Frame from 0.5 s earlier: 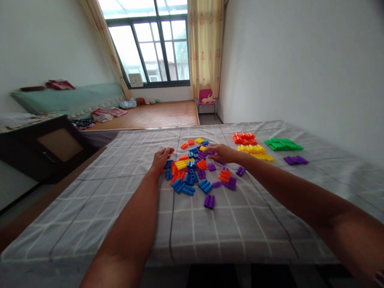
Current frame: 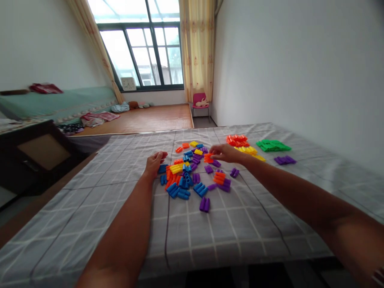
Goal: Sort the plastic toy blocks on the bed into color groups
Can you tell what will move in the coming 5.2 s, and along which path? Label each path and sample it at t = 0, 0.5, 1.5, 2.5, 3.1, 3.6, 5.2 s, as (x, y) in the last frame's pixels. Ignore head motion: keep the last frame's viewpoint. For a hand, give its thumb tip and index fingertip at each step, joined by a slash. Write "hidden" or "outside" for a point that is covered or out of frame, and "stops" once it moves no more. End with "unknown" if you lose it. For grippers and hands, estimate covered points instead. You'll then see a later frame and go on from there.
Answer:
orange toy block: (209, 158) (249, 140) (244, 138) hidden hidden hidden hidden
orange toy block: hidden hidden hidden (169, 177) (215, 142) (220, 147) hidden
right hand: (212, 160)/(210, 156) (248, 140)/(251, 141) (242, 135)/(243, 136) (171, 177)/(165, 178) (212, 141)/(215, 140) (221, 147)/(218, 142) (185, 153)/(182, 149)

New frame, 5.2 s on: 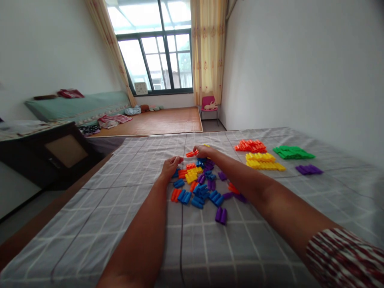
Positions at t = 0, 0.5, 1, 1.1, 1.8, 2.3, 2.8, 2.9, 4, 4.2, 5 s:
orange toy block: (196, 152) (233, 138) (234, 144) (235, 145) hidden hidden hidden hidden hidden hidden hidden
orange toy block: (191, 166) (191, 166) (191, 166) (191, 166) (191, 166) (196, 157) (236, 146) (238, 145) hidden hidden hidden
orange toy block: (194, 186) (194, 186) (194, 186) (194, 186) (194, 186) (194, 186) (194, 186) (194, 186) (198, 174) (217, 150) (251, 140)
right hand: (197, 157)/(194, 153) (233, 141)/(232, 136) (233, 143)/(232, 140) (236, 143)/(234, 142) (205, 152)/(201, 152) (200, 162)/(193, 155) unknown

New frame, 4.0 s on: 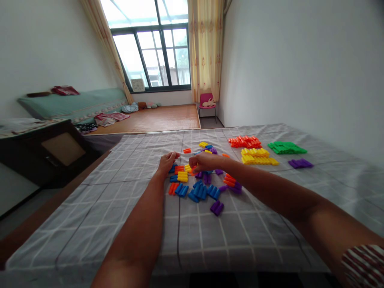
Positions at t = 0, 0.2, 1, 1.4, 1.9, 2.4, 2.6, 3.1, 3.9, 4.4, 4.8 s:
orange toy block: (194, 169) (213, 146) (246, 136) hidden hidden hidden hidden hidden hidden hidden hidden
orange toy block: (230, 181) (230, 181) (230, 181) (230, 180) (224, 161) (199, 153) (220, 137) (251, 137) hidden hidden hidden
purple toy block: (237, 188) (237, 188) (237, 188) (237, 188) (221, 169) (191, 155) (189, 155) (191, 164) hidden hidden hidden
left hand: (177, 152)/(179, 156) (178, 152)/(180, 156) (179, 152)/(180, 156) (178, 152)/(180, 156) (179, 153)/(180, 156) (197, 159)/(196, 155) (193, 159)/(193, 155) (191, 160)/(192, 159) (173, 156)/(173, 157) (164, 162)/(164, 161) (165, 164)/(166, 163)
right hand: (195, 172)/(193, 169) (213, 146)/(213, 145) (243, 137)/(245, 138) (230, 184)/(225, 179) (221, 161)/(219, 160) (199, 149)/(201, 146) (220, 135)/(222, 132) (248, 136)/(247, 135) (228, 163)/(228, 162) (239, 161)/(239, 165) (237, 168)/(234, 166)

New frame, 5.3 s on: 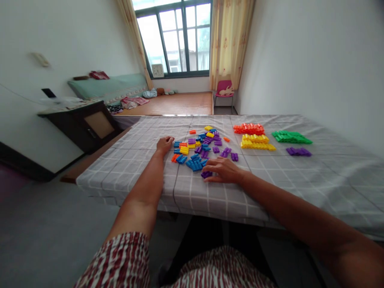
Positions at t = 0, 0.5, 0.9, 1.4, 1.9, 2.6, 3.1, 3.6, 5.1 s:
purple toy block: (206, 174) (241, 136) (322, 145) (314, 148) hidden hidden hidden hidden hidden
blue toy block: hidden (194, 164) (194, 164) (194, 164) (194, 164) (206, 158) (276, 159) (276, 162) (275, 163)
right hand: (208, 179)/(205, 172) (242, 142)/(238, 136) (316, 147)/(319, 143) (313, 155)/(306, 144) (296, 138)/(291, 131) (206, 162)/(204, 152) (275, 165)/(269, 154) (280, 168)/(273, 158) unknown

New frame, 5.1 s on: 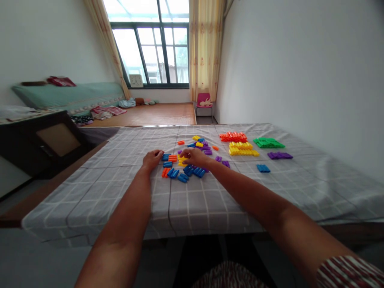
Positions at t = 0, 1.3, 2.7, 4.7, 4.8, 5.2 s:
purple toy block: hidden (208, 151) (292, 151) (291, 159) stops

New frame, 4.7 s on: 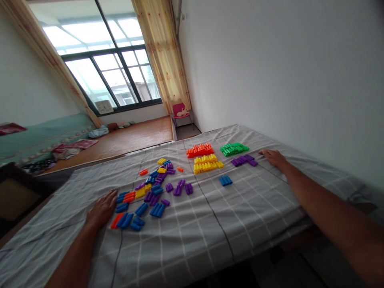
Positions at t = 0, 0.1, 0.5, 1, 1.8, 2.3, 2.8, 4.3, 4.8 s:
yellow toy block: (161, 161) (161, 161) (161, 161) (161, 161) (161, 161) (161, 161) hidden (182, 171) (204, 161)
left hand: (114, 199)/(117, 192) (115, 199)/(118, 193) (116, 201)/(119, 194) (116, 203)/(120, 195) (117, 203)/(120, 198) (146, 174)/(148, 174) unknown
right hand: (263, 151)/(259, 155) (265, 152)/(261, 156) (267, 154)/(263, 157) (259, 161)/(258, 162) (251, 184)/(246, 176) (249, 190)/(245, 182) (250, 192)/(245, 184) (176, 178)/(176, 172) (200, 170)/(198, 161)

